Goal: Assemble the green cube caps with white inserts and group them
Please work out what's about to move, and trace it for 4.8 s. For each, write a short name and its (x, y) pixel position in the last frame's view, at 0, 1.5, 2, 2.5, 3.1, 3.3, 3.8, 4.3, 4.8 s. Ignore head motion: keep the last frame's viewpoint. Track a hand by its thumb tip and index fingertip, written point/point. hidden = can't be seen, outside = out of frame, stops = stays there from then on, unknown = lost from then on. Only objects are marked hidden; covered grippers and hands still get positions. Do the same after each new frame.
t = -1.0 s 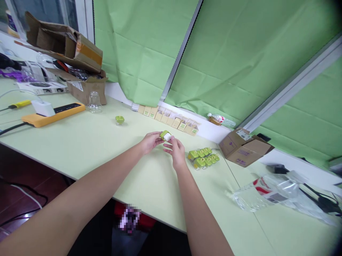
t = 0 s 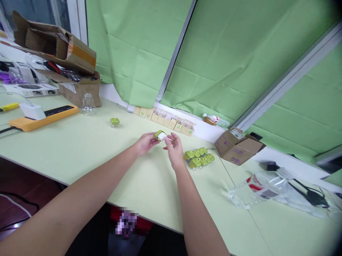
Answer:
green cube cap: (160, 135) hidden (173, 147) (171, 144) (169, 142) (164, 144) (163, 144) (163, 145) (161, 147)
small clear plastic cube base: hidden (156, 139) (155, 140) (160, 147) (161, 149) (160, 149) (161, 149) hidden hidden
left hand: (158, 135)/(160, 134) (154, 134)/(148, 135) (158, 144)/(157, 139) (162, 152)/(162, 141) (164, 156)/(163, 146) stops

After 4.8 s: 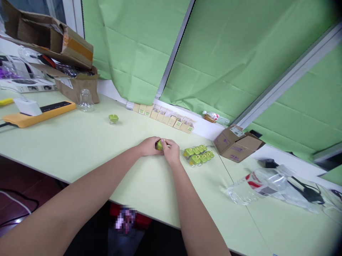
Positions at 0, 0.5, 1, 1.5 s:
left hand: (164, 153)/(163, 145) (163, 148)/(164, 140) (164, 148)/(164, 142) (159, 131)/(148, 135)
right hand: (163, 140)/(160, 140) (162, 141)/(160, 141) (173, 136)/(173, 139) unknown

